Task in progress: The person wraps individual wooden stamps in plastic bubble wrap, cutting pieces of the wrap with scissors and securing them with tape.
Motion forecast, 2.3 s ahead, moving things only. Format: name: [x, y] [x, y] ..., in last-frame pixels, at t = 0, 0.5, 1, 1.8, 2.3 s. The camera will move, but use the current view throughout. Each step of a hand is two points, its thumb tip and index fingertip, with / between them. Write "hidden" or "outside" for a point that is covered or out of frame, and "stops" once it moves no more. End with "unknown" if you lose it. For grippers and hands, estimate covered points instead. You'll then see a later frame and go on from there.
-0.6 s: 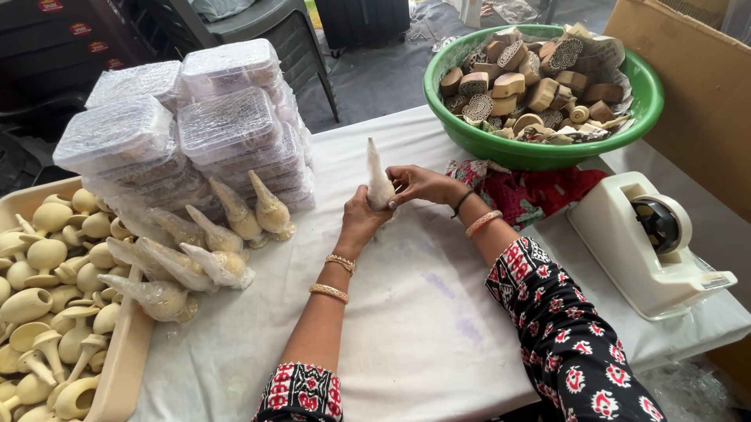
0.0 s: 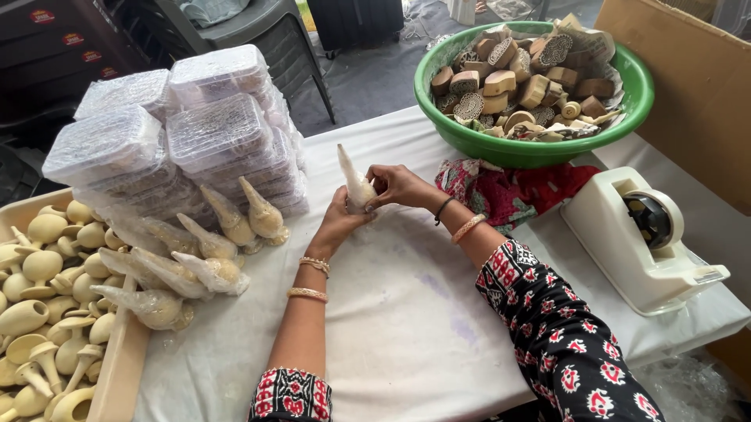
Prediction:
plastic-wrapped pointed wooden piece: [357, 185] [348, 186] [330, 185] [345, 186] [348, 186]
left hand: [374, 212]/[363, 187] [365, 207]/[358, 183] [345, 203]/[338, 181] [358, 210]/[353, 181] [364, 205]/[351, 181]
right hand: [366, 208]/[368, 186] [368, 188]/[364, 180] [382, 206]/[384, 192] [358, 200]/[358, 181] [360, 193]/[366, 188]

